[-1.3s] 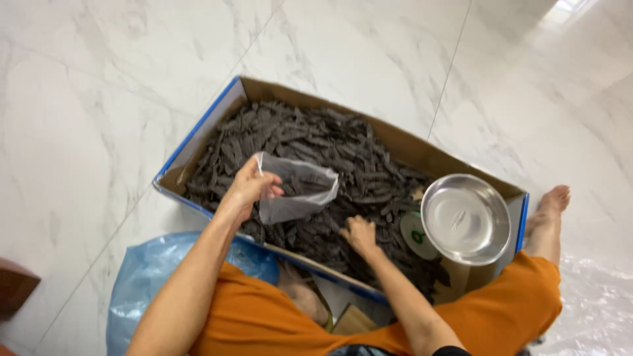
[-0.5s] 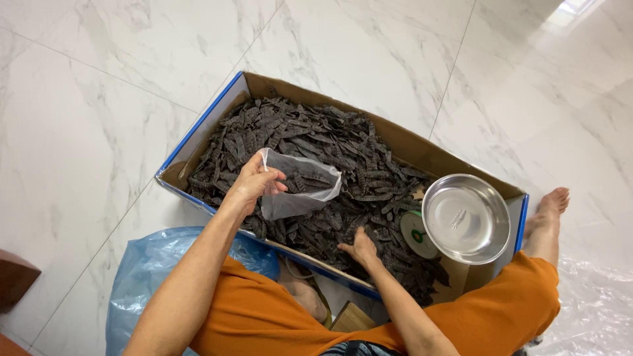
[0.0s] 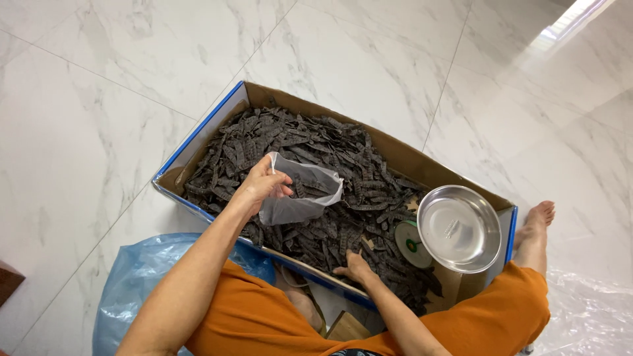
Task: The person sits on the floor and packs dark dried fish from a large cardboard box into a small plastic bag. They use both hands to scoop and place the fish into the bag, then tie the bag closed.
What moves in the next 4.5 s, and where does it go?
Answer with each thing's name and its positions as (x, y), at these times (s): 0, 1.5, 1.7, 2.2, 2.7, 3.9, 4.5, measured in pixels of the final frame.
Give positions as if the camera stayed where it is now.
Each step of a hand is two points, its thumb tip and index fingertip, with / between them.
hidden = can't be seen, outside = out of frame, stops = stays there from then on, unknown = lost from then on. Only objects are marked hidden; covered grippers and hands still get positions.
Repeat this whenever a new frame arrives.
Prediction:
small translucent plastic bag: (300, 192) (281, 185) (282, 183) (280, 183) (272, 195) (281, 171) (282, 173)
handful of dark dried fish: hidden (372, 246) (365, 231) (305, 164) (274, 183) hidden hidden
left hand: (281, 175)/(270, 154) (259, 165)/(250, 148) (259, 164)/(253, 148) (261, 170)/(248, 148) (261, 173)/(251, 151) (250, 162)/(249, 144) (254, 157)/(247, 138)
right hand: (336, 270)/(349, 252) (368, 256)/(369, 252) (368, 248)/(369, 246) (319, 184)/(317, 172) (272, 177)/(263, 172) (341, 159)/(340, 160) (315, 208)/(319, 197)

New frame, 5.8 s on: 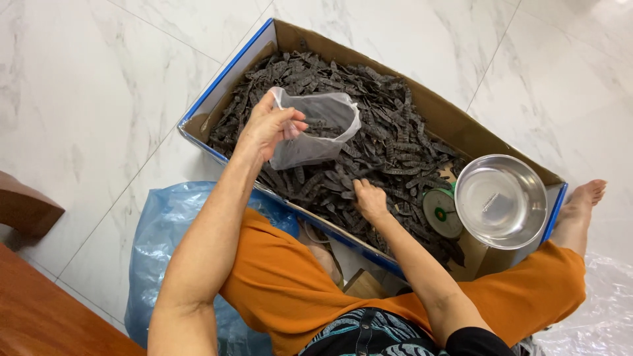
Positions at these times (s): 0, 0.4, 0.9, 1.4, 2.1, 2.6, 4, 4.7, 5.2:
small translucent plastic bag: (314, 130) (337, 131) (332, 156) (324, 161) (330, 161) (334, 159) (334, 159) (334, 157) (323, 162)
handful of dark dried fish: hidden (376, 200) (409, 157) (332, 152) hidden hidden hidden hidden hidden
handful of dark dried fish: hidden hidden hidden hidden hidden hidden hidden (419, 176) (347, 134)
left hand: (292, 108)/(288, 90) (322, 107)/(311, 88) (312, 139)/(298, 118) (310, 143)/(296, 121) (307, 144)/(291, 123) (314, 141)/(300, 118) (310, 140)/(295, 118) stops
right hand: (356, 202)/(356, 184) (377, 213)/(378, 198) (395, 173)/(397, 166) (325, 165)/(326, 155) (379, 171)/(385, 159) (359, 219)/(368, 193) (352, 214)/(370, 186) (410, 170)/(412, 162) (344, 126)/(348, 115)

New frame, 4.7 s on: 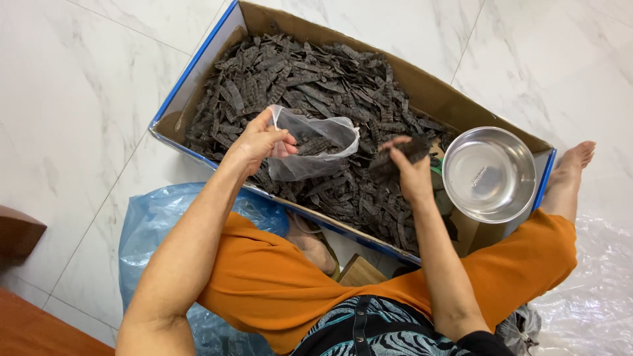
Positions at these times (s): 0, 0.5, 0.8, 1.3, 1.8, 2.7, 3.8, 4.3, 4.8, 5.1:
handful of dark dried fish: (401, 158) (321, 122) (304, 140) hidden hidden hidden hidden hidden hidden hidden
handful of dark dried fish: hidden hidden hidden hidden hidden hidden (343, 199) (336, 124) hidden hidden
left hand: (284, 131)/(270, 107) (283, 133)/(273, 110) (282, 133)/(270, 111) (285, 136)/(288, 122) (286, 131)/(281, 109) (285, 127)/(270, 103) (283, 130)/(269, 105) (283, 131)/(276, 106) (282, 130)/(271, 105) (280, 131)/(268, 107)
right hand: (391, 153)/(393, 144) (318, 114)/(322, 102) (304, 143)/(301, 129) (300, 149)/(295, 132) (334, 196)/(328, 186) (304, 197)/(304, 191) (340, 204)/(342, 195) (325, 133)/(327, 124) (331, 143)/(333, 137) (341, 189)/(342, 183)

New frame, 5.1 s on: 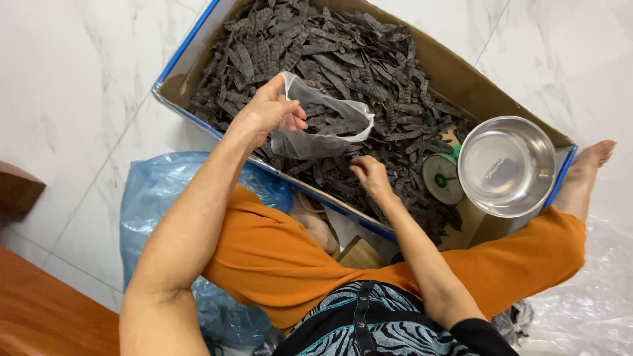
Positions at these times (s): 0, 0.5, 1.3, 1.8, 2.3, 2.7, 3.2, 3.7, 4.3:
handful of dark dried fish: hidden hidden hidden hidden hidden hidden (370, 170) (401, 166) (385, 102)
right hand: (351, 167)/(353, 161) (369, 183)/(372, 174) (381, 182)/(385, 173) (366, 173)/(379, 159) (374, 166)/(382, 162) (365, 173)/(386, 159) (367, 183)/(378, 163) (393, 172)/(401, 164) (352, 114)/(359, 99)

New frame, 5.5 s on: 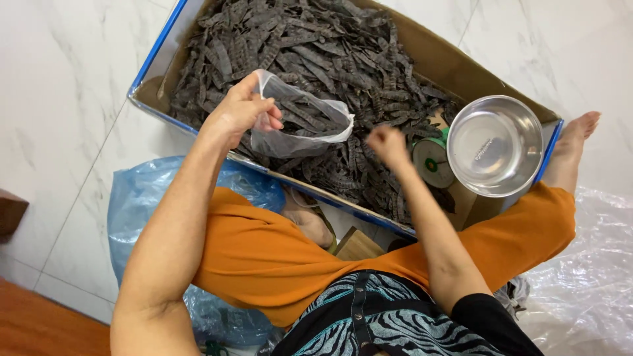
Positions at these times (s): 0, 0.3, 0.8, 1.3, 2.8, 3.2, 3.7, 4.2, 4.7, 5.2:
small translucent plastic bag: (300, 119) (303, 118) (300, 117) (300, 118) (296, 129) (435, 129) (552, 147) (524, 155) stops
left hand: (271, 99)/(263, 72) (267, 99)/(260, 72) (269, 97)/(267, 74) (268, 97)/(265, 74) (277, 101)/(276, 87) (402, 45)/(408, 48) (561, 82)/(577, 76) (527, 105)/(538, 101) (524, 112)/(538, 98) (522, 114)/(536, 95)
right hand: (366, 138)/(371, 134) (345, 155)/(361, 148) (366, 163)/(379, 148) (375, 162)/(376, 155) (340, 121)/(341, 125) (522, 121)/(516, 124) outside/(632, 166) (598, 167)/(591, 169) (575, 170)/(580, 168) (588, 171)/(603, 170)

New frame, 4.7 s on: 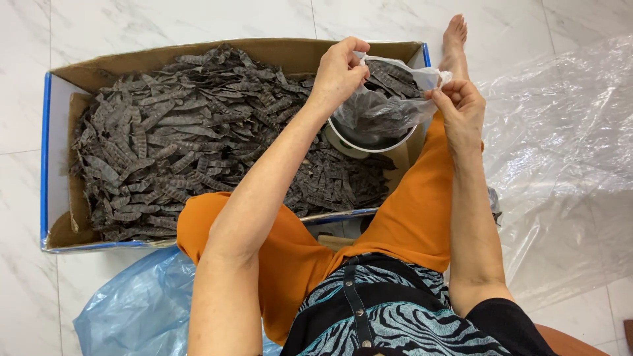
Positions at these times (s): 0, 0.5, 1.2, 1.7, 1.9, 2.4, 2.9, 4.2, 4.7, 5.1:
small translucent plastic bag: (386, 102) (390, 103) (383, 98) (383, 100) (379, 96) (378, 105) (374, 107) (379, 99) (304, 157) (275, 189)
handful of dark dried fish: hidden hidden hidden hidden (345, 167) (410, 45) (382, 81) hidden hidden hidden
left hand: (363, 68)/(367, 48) (364, 70)/(365, 47) (349, 67)/(351, 50) (348, 66)/(352, 50) (348, 70)/(357, 58) (345, 76)/(361, 63) (346, 72)/(352, 57) (341, 52)/(346, 36) (270, 131)/(272, 105) (264, 183)/(259, 142)
right hand: (437, 91)/(440, 88) (444, 88)/(454, 81) (295, 187)/(311, 171) (314, 176)/(321, 169) (339, 169)/(344, 161) (409, 47)/(416, 32) (396, 85)/(389, 74) (445, 53)/(434, 64) (337, 129)/(331, 125) (283, 177)/(283, 174)

